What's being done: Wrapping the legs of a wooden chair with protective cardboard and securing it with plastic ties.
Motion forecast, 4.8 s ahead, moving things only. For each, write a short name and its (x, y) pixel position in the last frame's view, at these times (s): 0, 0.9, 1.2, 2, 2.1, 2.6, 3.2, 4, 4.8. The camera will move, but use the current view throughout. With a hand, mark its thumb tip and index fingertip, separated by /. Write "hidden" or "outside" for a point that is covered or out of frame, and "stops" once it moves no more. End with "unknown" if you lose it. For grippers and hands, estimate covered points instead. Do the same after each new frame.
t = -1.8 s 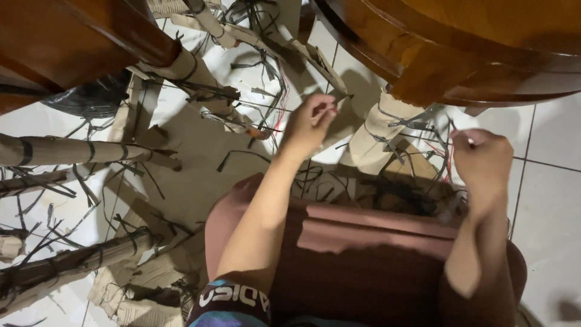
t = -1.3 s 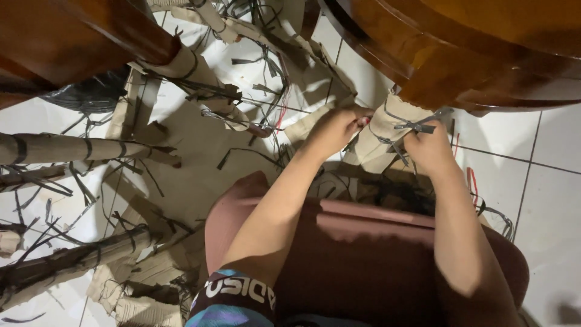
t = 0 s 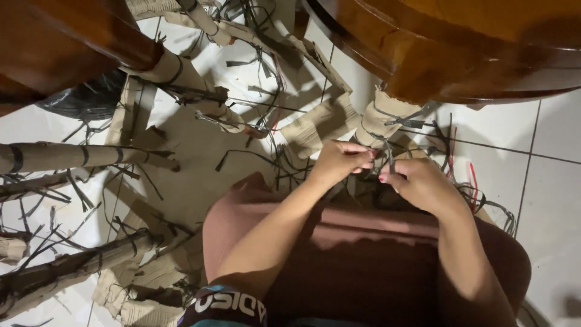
black plastic tie: (378, 162) (380, 159) (369, 162) (368, 149) (365, 151) (366, 154) (381, 154) (375, 163) (373, 153)
left hand: (372, 155)/(369, 150) (374, 159)/(374, 155) (360, 162)/(366, 155) (365, 152)/(364, 159) (366, 154)/(364, 152) (334, 136)/(345, 148) (370, 151)/(371, 157) (372, 156)/(374, 147) (370, 156)/(373, 149)
right hand: (385, 177)/(385, 180) (371, 162)/(376, 145) (372, 160)/(373, 151) (369, 153)/(369, 152) (366, 157)/(368, 156) (381, 160)/(381, 154) (396, 159)/(393, 155) (372, 171)/(375, 168) (375, 157)/(376, 153)

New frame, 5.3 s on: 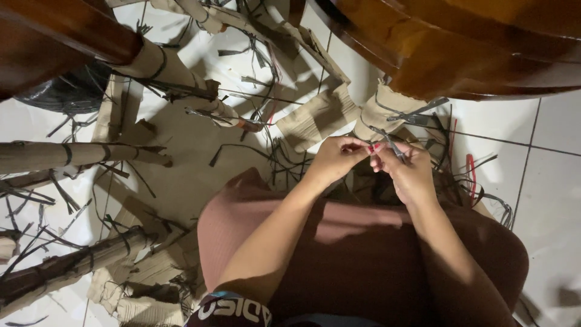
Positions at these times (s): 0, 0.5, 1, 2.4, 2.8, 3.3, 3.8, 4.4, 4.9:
black plastic tie: (372, 146) (371, 147) (372, 148) (359, 148) (367, 143) (367, 143) (368, 145) (367, 140) (362, 146)
left hand: (371, 153)/(370, 147) (368, 152)/(366, 147) (364, 155)/(364, 152) (337, 168)/(333, 161) (328, 145)/(330, 141) (333, 132)/(337, 125) (344, 118)/(339, 96) (326, 123)/(329, 123) (338, 160)/(343, 162)
right hand: (374, 147)/(373, 146) (377, 149)/(387, 140) (378, 150)/(387, 139) (383, 161)/(390, 151) (427, 127)/(429, 123) (421, 130)/(421, 126) (415, 123)/(417, 119) (395, 134)/(394, 136) (377, 159)/(374, 157)

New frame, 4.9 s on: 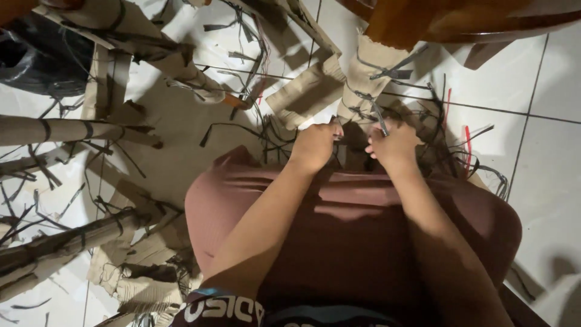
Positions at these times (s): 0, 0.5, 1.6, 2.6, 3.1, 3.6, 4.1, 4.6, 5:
black plastic tie: (356, 120) (360, 131) (347, 134) (352, 129) (356, 118) (359, 113) (354, 116) (356, 110) (364, 116)
left hand: (332, 135)/(337, 137) (352, 137)/(352, 142) (348, 129)/(345, 138) (347, 134)/(350, 132) (350, 120)/(355, 117) (356, 120)/(357, 116) (353, 127)/(354, 123) (336, 107)/(336, 105) (355, 122)/(355, 119)
right hand: (371, 133)/(368, 131) (368, 137)/(363, 137) (351, 143)/(347, 141) (355, 134)/(355, 127) (357, 119)/(363, 116) (364, 114)/(370, 106) (356, 116)/(364, 115) (370, 112)/(372, 117) (378, 104)/(379, 107)

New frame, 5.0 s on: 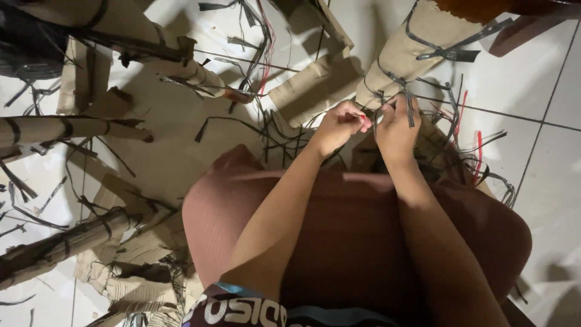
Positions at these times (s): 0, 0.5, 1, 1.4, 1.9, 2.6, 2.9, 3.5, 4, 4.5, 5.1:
left hand: (364, 120)/(364, 117) (380, 114)/(382, 117) (377, 112)/(377, 115) (384, 114)/(381, 111) (384, 117)/(381, 112) (375, 121)/(374, 115) (366, 125)/(368, 115) (374, 117)/(375, 111) (374, 116)/(370, 117) (355, 134)/(354, 132) (344, 141)/(347, 137)
right hand: (389, 102)/(390, 105) (391, 115)/(395, 116) (392, 124)/(392, 122) (378, 129)/(380, 125) (389, 125)/(388, 118) (381, 114)/(381, 108) (377, 119)/(377, 111) (385, 117)/(379, 112) (384, 117)/(381, 110) (422, 99)/(423, 93) (404, 100)/(402, 101)

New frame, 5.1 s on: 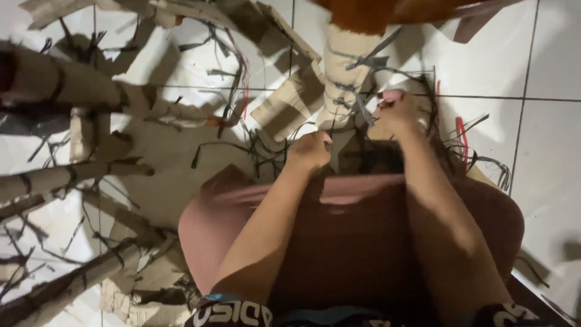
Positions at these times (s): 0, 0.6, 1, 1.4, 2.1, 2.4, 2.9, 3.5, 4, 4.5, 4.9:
round glossy wooden chair: (409, 11) (409, 11) (409, 11) (409, 11) outside outside outside outside outside outside outside
black plastic tie: (345, 113) (340, 154) (352, 125) (343, 113) hidden hidden hidden hidden hidden hidden hidden
left hand: (325, 149)/(328, 144) (347, 161)/(347, 158) (317, 127)/(331, 124) (324, 110)/(324, 102) (323, 111)/(318, 93) (327, 121)/(326, 106) (327, 129)/(330, 116) (335, 138)/(342, 125) (346, 147)/(343, 144) (346, 140)/(342, 147) (317, 103)/(318, 97)
right hand: (380, 101)/(379, 103) (348, 182)/(350, 187) (389, 124)/(382, 125) (354, 119)/(367, 98) (340, 112)/(351, 101) (381, 118)/(410, 99) (406, 126)/(445, 101) (430, 133)/(460, 121) outside outside (449, 39)/(468, 21)

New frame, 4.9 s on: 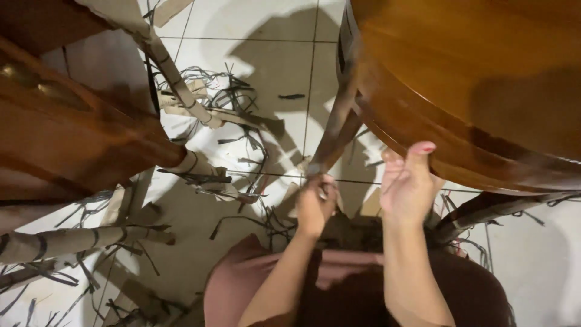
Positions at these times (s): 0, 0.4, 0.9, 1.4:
round glossy wooden chair: (468, 82) (504, 92) (509, 98) (513, 109)
left hand: (330, 186)/(330, 182) (366, 216)/(348, 187) (361, 220)/(356, 195) (382, 226)/(376, 199)
right hand: (419, 150)/(429, 140) (499, 181)/(509, 171) (553, 195)/(534, 181) outside/(558, 164)

